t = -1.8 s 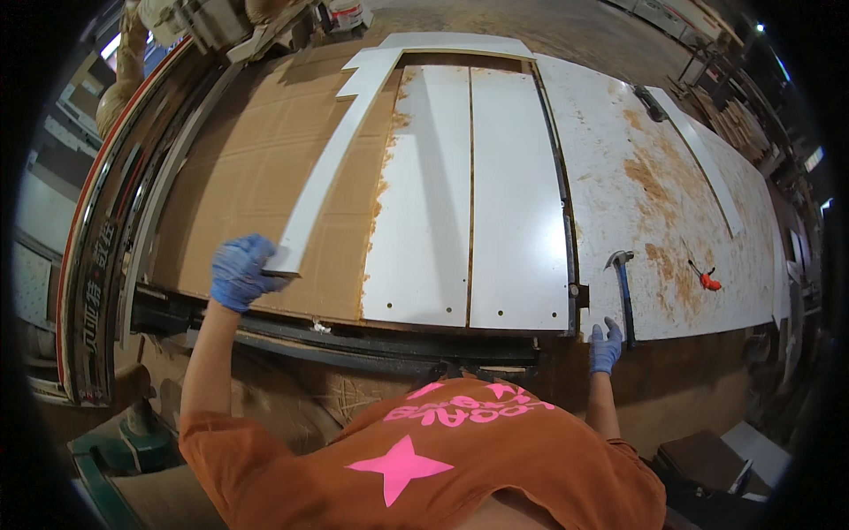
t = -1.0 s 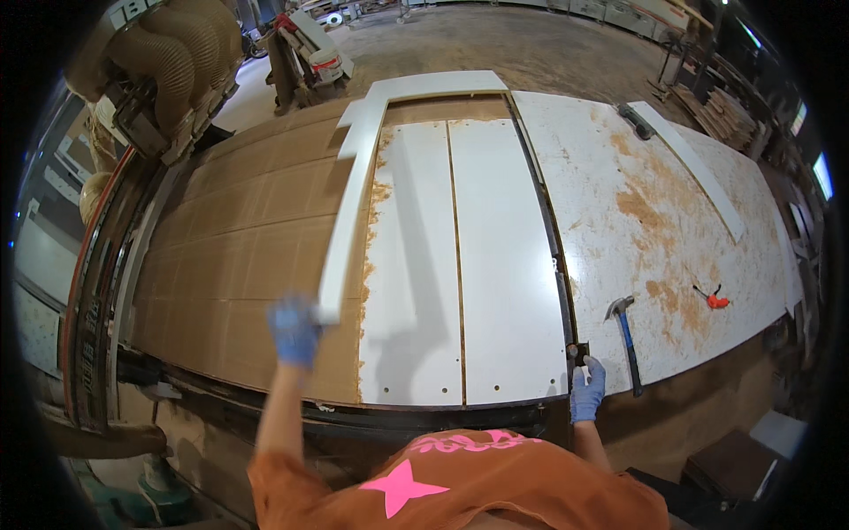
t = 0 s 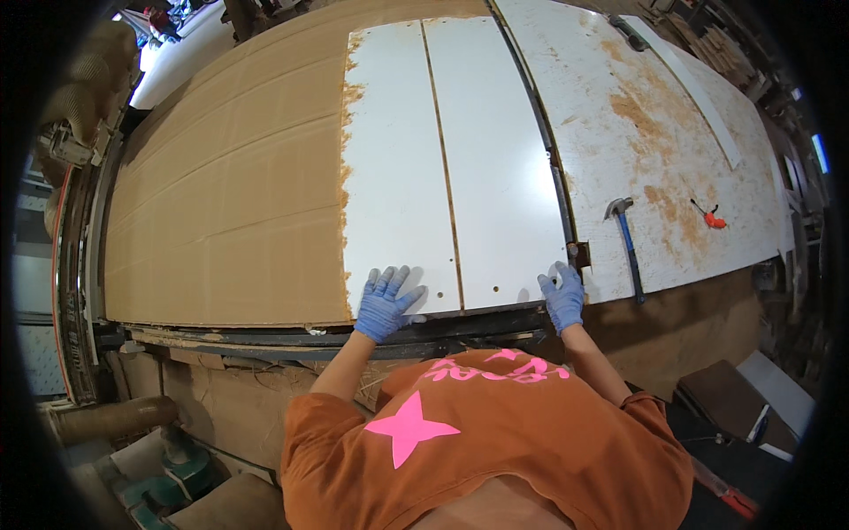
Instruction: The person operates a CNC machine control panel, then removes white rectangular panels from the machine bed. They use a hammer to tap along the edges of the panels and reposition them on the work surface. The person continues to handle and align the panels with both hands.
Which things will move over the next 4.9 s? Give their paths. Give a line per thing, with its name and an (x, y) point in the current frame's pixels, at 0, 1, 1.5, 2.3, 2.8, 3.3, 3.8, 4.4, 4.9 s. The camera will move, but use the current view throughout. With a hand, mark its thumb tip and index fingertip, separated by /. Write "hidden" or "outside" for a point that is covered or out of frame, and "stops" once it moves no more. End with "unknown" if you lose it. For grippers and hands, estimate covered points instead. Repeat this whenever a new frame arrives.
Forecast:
orange air blow gun: (712, 220) (712, 220) (712, 220) (712, 220) (712, 220) (712, 220) (712, 220) (712, 220) (692, 214)
black computer mouse: hidden hidden (767, 433) (744, 440) (730, 445) (715, 448) (703, 450) (692, 455) hidden
left hand: (421, 318)/(423, 286) (687, 341)/(684, 335) (718, 327)/(719, 322) (725, 397)/(721, 401) (729, 399)/(725, 404) (733, 397)/(728, 402) (730, 394)/(725, 398) (714, 390)/(709, 394) (694, 372)/(685, 377)
right hand: (539, 279)/(556, 264) (709, 358)/(710, 352) (751, 406)/(751, 405) (759, 433)/(757, 446) (757, 435)/(755, 445) (754, 436)/(753, 446) (754, 437)/(754, 446) (739, 387)/(740, 391) (693, 208)/(689, 189)

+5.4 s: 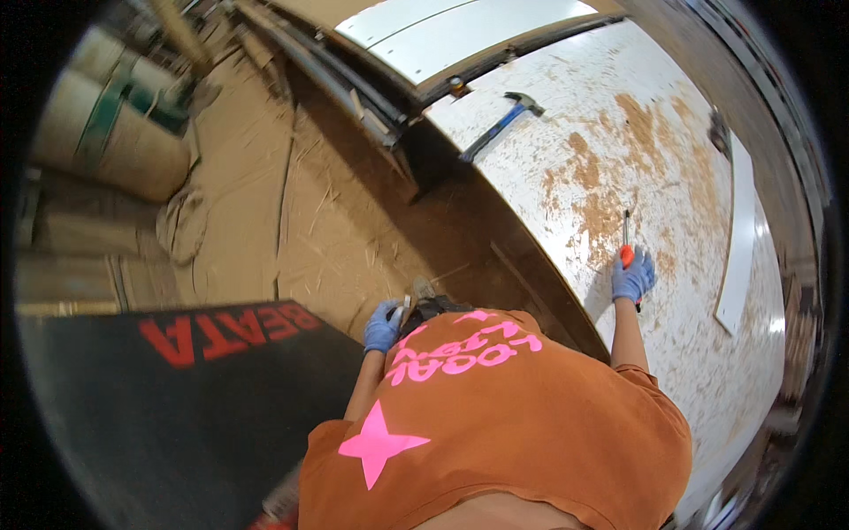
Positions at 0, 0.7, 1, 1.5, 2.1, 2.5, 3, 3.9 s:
blue-handled claw hammer: (500, 126) (515, 126) (474, 105) (332, 63) (341, 38) (328, 58) (318, 47) (327, 41)
left hand: (402, 311)/(395, 303) (349, 207)/(346, 202) (304, 175)/(303, 172) (297, 100)/(300, 96) (295, 68)/(300, 61) (339, 42)/(352, 31) (344, 45)/(358, 35) (344, 43)/(353, 30)
right hand: (617, 258)/(633, 249) (508, 149)/(526, 139) (474, 137)/(487, 137) (347, 88)/(357, 82) (349, 64)/(358, 64) (332, 79)/(342, 86) (322, 67)/(332, 70) (333, 59)/(339, 60)

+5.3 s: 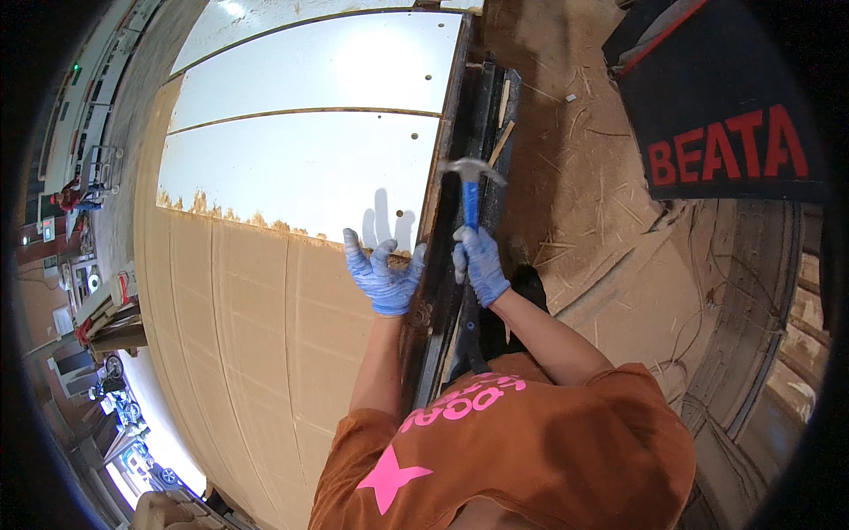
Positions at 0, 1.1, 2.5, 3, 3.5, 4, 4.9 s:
blue-handled claw hammer: (471, 215) (510, 99) outside stops
left hand: (421, 246)/(391, 244) (425, 241)/(373, 231) (446, 237)/(429, 265) (449, 221)/(431, 254) (442, 251)/(432, 273) (435, 238)/(418, 256) (428, 250)/(397, 243)
right hand: (466, 224)/(457, 235) (502, 122)/(506, 118) (428, 263)/(424, 263) (428, 246)/(422, 249) (427, 271)/(428, 270) (419, 243)/(409, 246) (449, 153)/(421, 155)

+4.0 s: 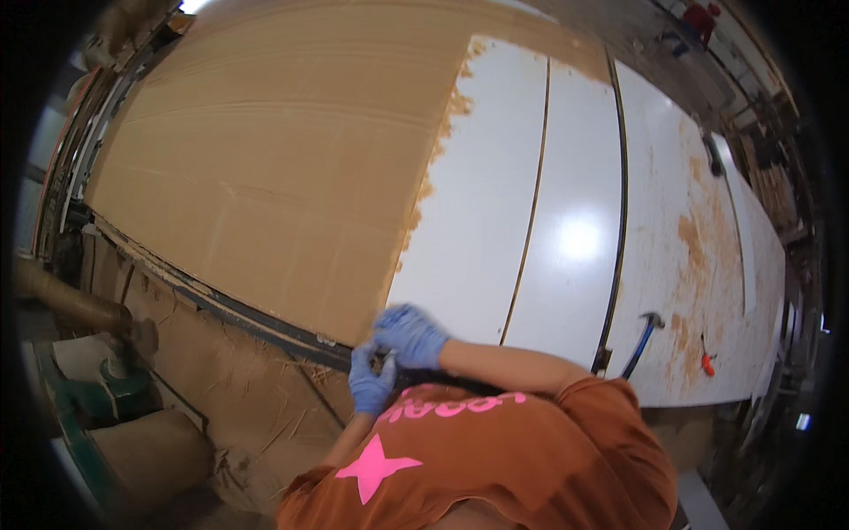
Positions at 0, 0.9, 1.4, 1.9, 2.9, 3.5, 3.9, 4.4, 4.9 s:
white rectangular panel: (577, 212) (577, 212) (577, 212) (577, 212) (566, 206) (563, 216) (564, 231) (571, 217) (493, 207)
left hand: (393, 357)/(379, 342) (384, 346)/(390, 323) (456, 350)/(471, 322) (578, 355)/(596, 346) (577, 370)/(580, 361) (578, 371)/(578, 361) (587, 372)/(585, 360) (594, 336)/(602, 284) (417, 293)/(426, 258)
right hand: (389, 348)/(387, 337) (464, 372)/(464, 352) (569, 372)/(589, 365) (568, 365)/(588, 368) (567, 374)/(576, 377) (563, 377)/(570, 376) (568, 368)/(567, 368) (566, 388)/(587, 367) (423, 378)/(427, 348)

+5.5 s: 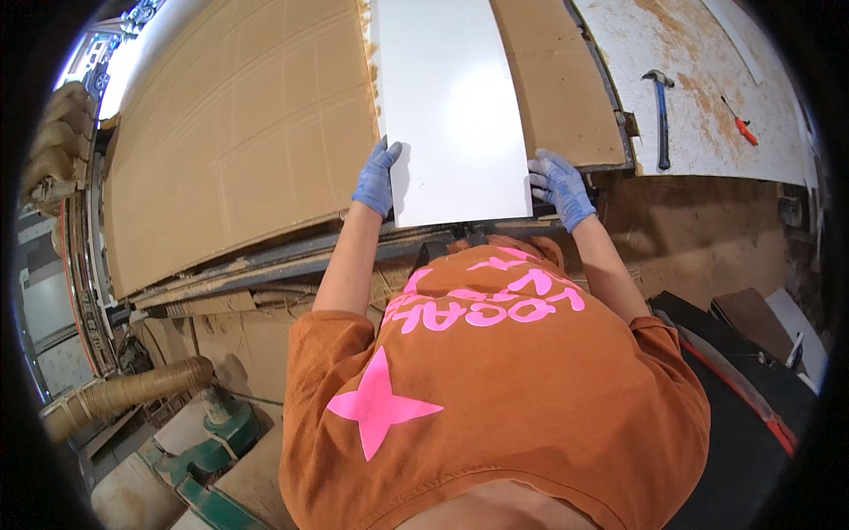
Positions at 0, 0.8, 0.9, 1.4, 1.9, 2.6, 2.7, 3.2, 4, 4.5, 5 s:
white rectangular panel: (448, 86) (472, 90) (470, 91) (467, 90) (459, 50) (464, 53) (462, 54) (465, 53) (456, 56) (454, 59) (467, 52)
left hand: (401, 146)/(402, 134) (427, 159)/(422, 149) (427, 160)/(424, 150) (426, 159)/(422, 151) (426, 163)/(418, 153) (422, 161)/(415, 152) (420, 162)/(414, 153) (420, 161)/(413, 152) (407, 162)/(402, 155) (407, 166)/(404, 156) (429, 157)/(423, 148)
right hand: (541, 160)/(536, 153) (444, 192)/(449, 188) (447, 199)/(451, 193) (446, 196)/(450, 191) (448, 204)/(453, 201) (436, 193)/(442, 189) (437, 197)/(443, 193) (435, 195)/(441, 190) (432, 213)/(436, 203) (434, 198)/(437, 193) (443, 184)/(449, 181)

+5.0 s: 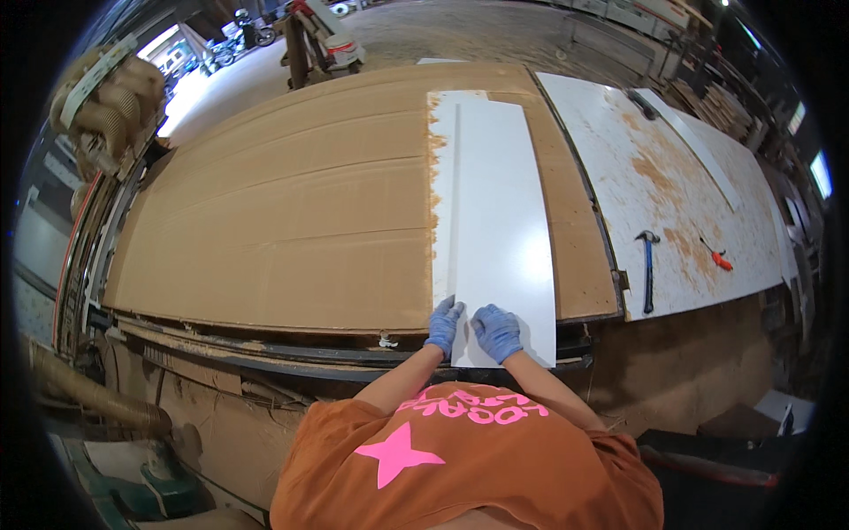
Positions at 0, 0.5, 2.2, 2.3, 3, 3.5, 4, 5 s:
white rectangular panel: (501, 219) (498, 226) (747, 334) (749, 332) (746, 262) (736, 266) (741, 267) (731, 270)
left hand: (460, 303)/(454, 295) (464, 302)/(456, 294) (725, 339)/(724, 329) (723, 331)/(724, 320) (727, 289)/(727, 269) (747, 293)/(748, 272) stops
right hand: (472, 326)/(477, 324) (473, 351)/(480, 349) (722, 398)/(715, 391) (721, 385)/(713, 379) (742, 307)/(740, 307) (757, 277)/(758, 275) stops

